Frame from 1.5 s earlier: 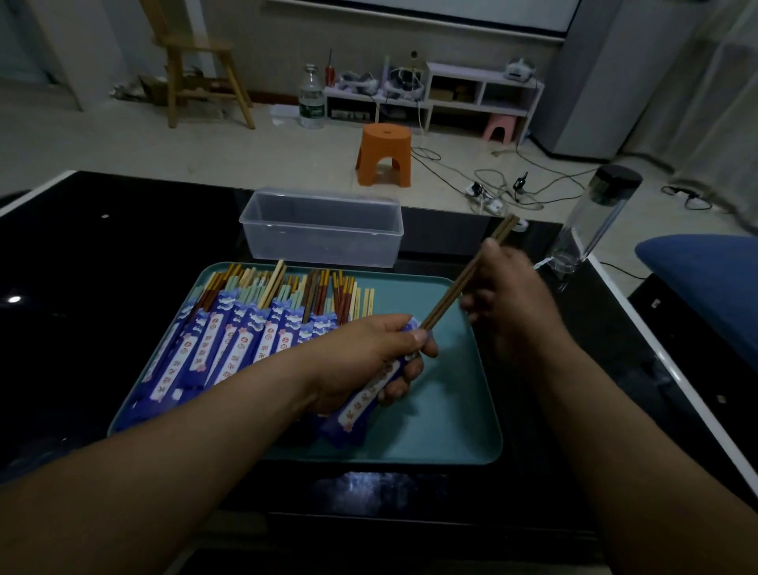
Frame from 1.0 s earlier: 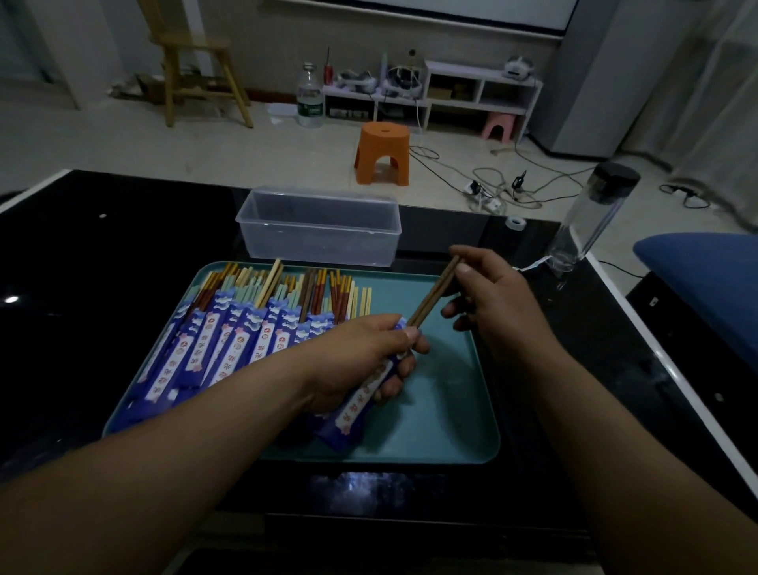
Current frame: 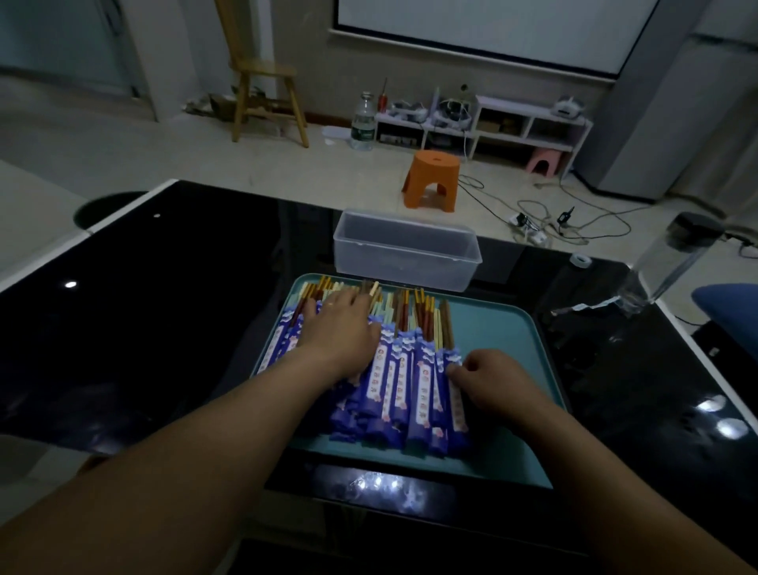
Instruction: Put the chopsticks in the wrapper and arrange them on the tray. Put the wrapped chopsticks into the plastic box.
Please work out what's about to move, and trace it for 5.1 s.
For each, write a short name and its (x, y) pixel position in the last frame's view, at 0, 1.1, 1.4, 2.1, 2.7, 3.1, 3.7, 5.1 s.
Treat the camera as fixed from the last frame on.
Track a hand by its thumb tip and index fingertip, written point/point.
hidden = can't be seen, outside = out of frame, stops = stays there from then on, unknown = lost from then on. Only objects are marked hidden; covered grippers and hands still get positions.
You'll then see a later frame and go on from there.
clear plastic box: (406, 251) (406, 251) (406, 251) (406, 251) (406, 251) (406, 251) (406, 251) (424, 250)
bundle of wrapped chopsticks: (420, 373) (430, 363) (475, 333) (488, 300) (501, 300) (415, 218) (404, 234) (422, 243)
left hand: (376, 318)/(367, 302) (401, 355)/(398, 339) (426, 341)/(413, 320) (482, 361)/(474, 292) (481, 330)/(473, 266) (401, 240)/(397, 217) (384, 243)/(392, 235) (404, 245)/(423, 228)
right hand: (448, 364)/(463, 385) (419, 356)/(424, 358) (456, 339)/(456, 323) (457, 329)/(462, 304) (475, 286)/(466, 293) (470, 221)/(471, 229) (402, 239)/(409, 242) (422, 245)/(423, 249)

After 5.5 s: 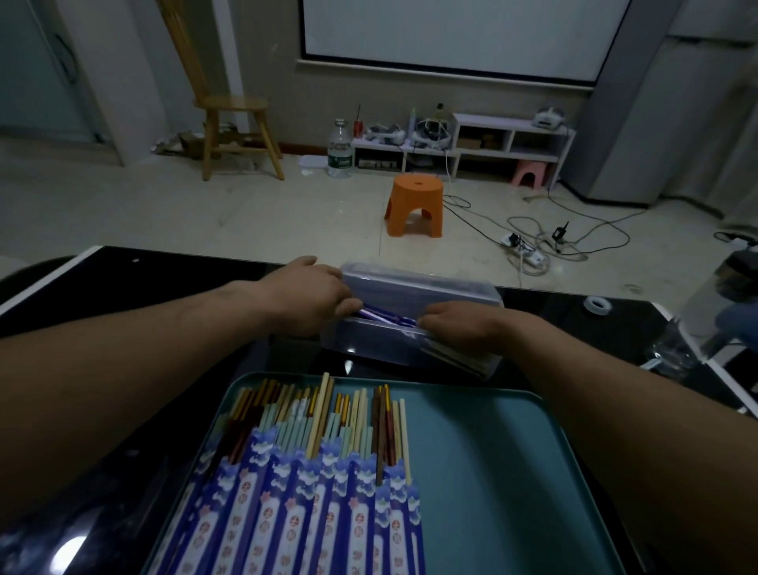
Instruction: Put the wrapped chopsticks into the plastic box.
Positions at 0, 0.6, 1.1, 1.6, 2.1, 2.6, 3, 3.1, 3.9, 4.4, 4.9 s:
bundle of wrapped chopsticks: (400, 324) (403, 325) (403, 327) (407, 327) (398, 329) (403, 360) stops
bundle of wrapped chopsticks: hidden hidden hidden hidden hidden (392, 542) (390, 528) (384, 522) (396, 493) (451, 432) (439, 441)
left hand: (365, 306)/(354, 315) (367, 337)/(362, 324) (360, 336)/(346, 338) (359, 344)/(350, 334) (366, 341)/(365, 321) (351, 350)/(357, 321) (339, 516)/(309, 459) (345, 520)/(311, 460) (345, 508)/(317, 450) (437, 506)/(427, 475) (467, 472)/(446, 410)
right hand: (418, 320)/(415, 327) (415, 341)/(415, 323) (428, 354)/(442, 340) (428, 325)/(440, 336) (415, 320)/(418, 340) (417, 321)/(422, 345) (376, 519)/(409, 513) (349, 518)/(381, 500) (365, 498)/(383, 479) (426, 429)/(423, 407) (418, 409)/(403, 398)

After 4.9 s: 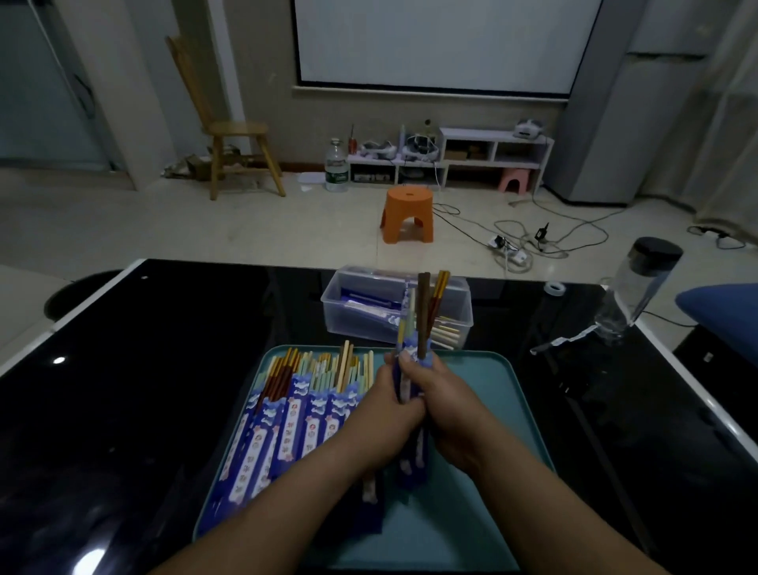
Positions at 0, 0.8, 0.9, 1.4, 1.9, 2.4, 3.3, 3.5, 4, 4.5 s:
bundle of wrapped chopsticks: (416, 373) (415, 358) (417, 324) (402, 299) (397, 314) (394, 316) (389, 312) (385, 318) stops
bundle of wrapped chopsticks: hidden hidden hidden hidden hidden hidden (358, 431) (358, 431) (357, 425) (372, 418)
left hand: (433, 388)/(420, 354) (417, 381)/(432, 358) (419, 350)/(424, 327) (391, 310)/(392, 297) (380, 309)/(383, 308) (375, 317)/(380, 311) (362, 288)/(365, 291) (341, 312)/(340, 318) (336, 419)/(323, 400) (342, 412)/(337, 395)
right hand: (400, 351)/(390, 346) (391, 345)/(395, 344) (401, 321)/(398, 316) (422, 331)/(420, 329) (424, 306)/(424, 320) (429, 319)/(421, 320) (415, 297)/(415, 307) (401, 323)/(405, 341) (341, 419)/(365, 418) (352, 416)/(365, 411)

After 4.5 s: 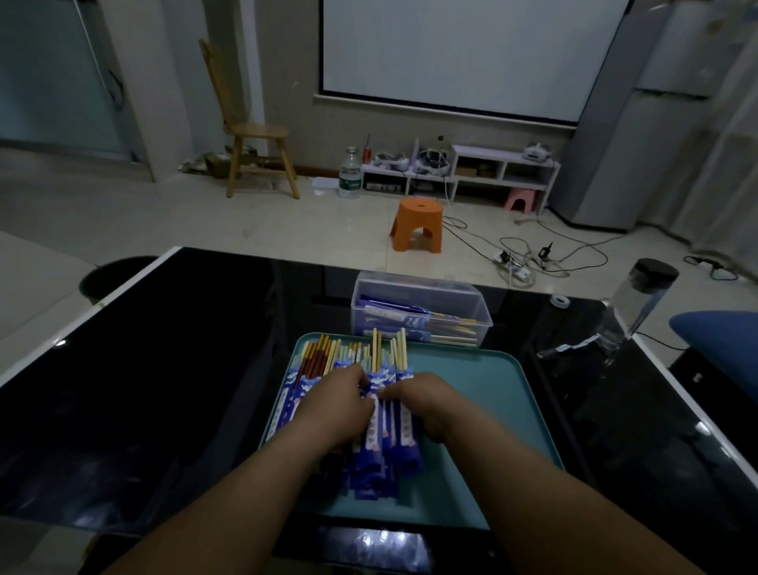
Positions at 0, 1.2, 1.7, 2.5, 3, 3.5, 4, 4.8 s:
bundle of wrapped chopsticks: (391, 405) (393, 392) (429, 389) (437, 342) (418, 283) (420, 293) (417, 306) (415, 307)
left hand: (374, 392)/(368, 377) (373, 374)/(372, 383) (382, 371)/(392, 370) (445, 377)/(438, 348) (412, 303)/(408, 283) (408, 303)/(417, 290) (410, 313)/(407, 297) (359, 391)/(341, 397)
right hand: (381, 397)/(391, 395) (379, 380)/(381, 386) (414, 386)/(413, 382) (421, 342)/(424, 336) (437, 282)/(429, 302) (444, 289)/(443, 290) (434, 305)/(439, 318) (404, 395)/(435, 408)

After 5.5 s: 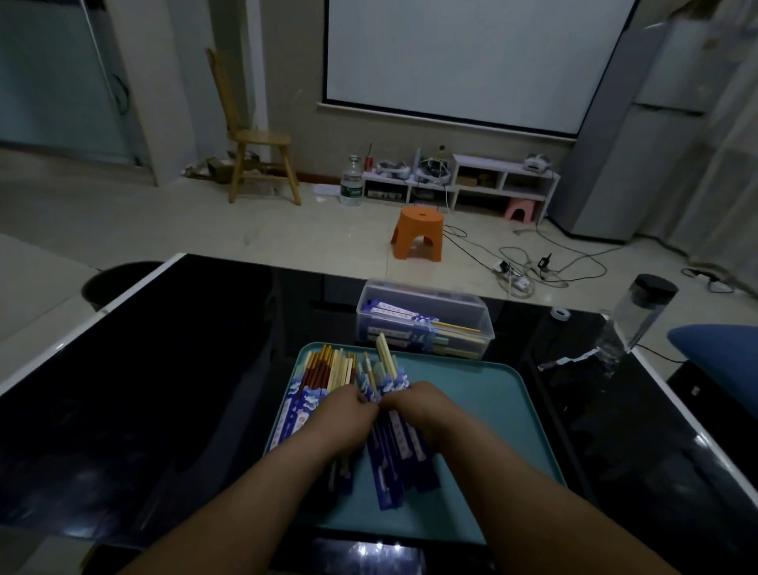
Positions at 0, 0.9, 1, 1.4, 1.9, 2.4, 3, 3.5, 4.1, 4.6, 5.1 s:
bundle of wrapped chopsticks: (396, 417) (446, 360) (441, 347) (411, 290) (430, 307) stops
bundle of wrapped chopsticks: hidden hidden hidden hidden (374, 426) (374, 426) (374, 426) (374, 426) (371, 430) (406, 361) (433, 340)
left hand: (372, 401)/(369, 412) (453, 411)/(449, 376) (457, 389)/(441, 358) (386, 307)/(388, 288) (412, 314)/(413, 299) (419, 305)/(418, 298) (401, 321)/(409, 308) (390, 319)/(393, 297) (335, 393)/(337, 389) (360, 366)/(361, 350) (423, 384)/(409, 334)
right hand: (378, 410)/(381, 407) (422, 371)/(419, 364) (423, 349)/(418, 347) (469, 310)/(464, 326) (472, 310)/(473, 305) (455, 310)/(449, 312) (449, 320)/(447, 321) (454, 309)/(453, 316) (365, 422)/(382, 408) (387, 365)/(390, 356) (409, 354)/(397, 352)

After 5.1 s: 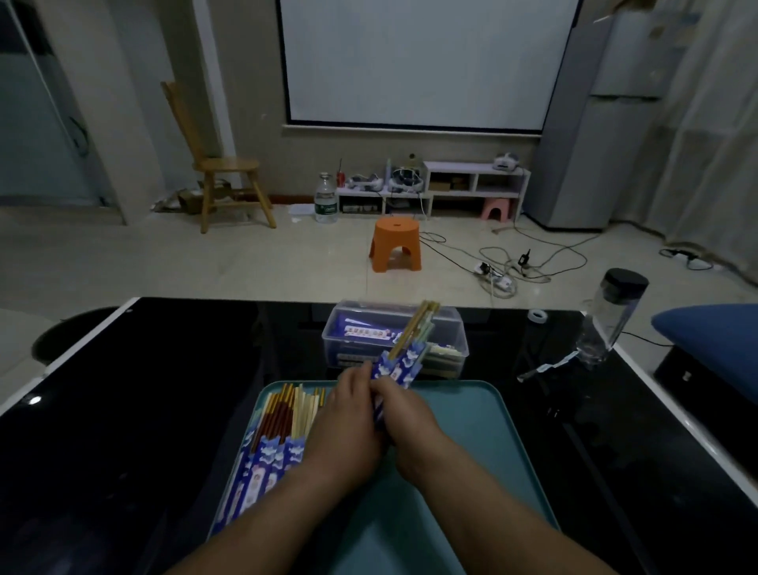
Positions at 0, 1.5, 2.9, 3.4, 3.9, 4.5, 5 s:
bundle of wrapped chopsticks: (397, 368) (393, 334) stops
bundle of wrapped chopsticks: hidden (301, 473) (301, 473) (296, 466) (339, 458) (373, 417) (380, 401)
left hand: (389, 418)/(370, 364) (378, 330)/(376, 316) (294, 388)/(294, 391) (268, 465)/(251, 446) (303, 461)/(295, 464) (354, 423)/(361, 424) (387, 433)/(378, 409)
right hand: (370, 388)/(358, 386) (410, 333)/(408, 333) (374, 393)/(382, 409) (268, 483)/(290, 475) (326, 463)/(328, 458) (362, 436)/(350, 423) (364, 411)/(354, 429)

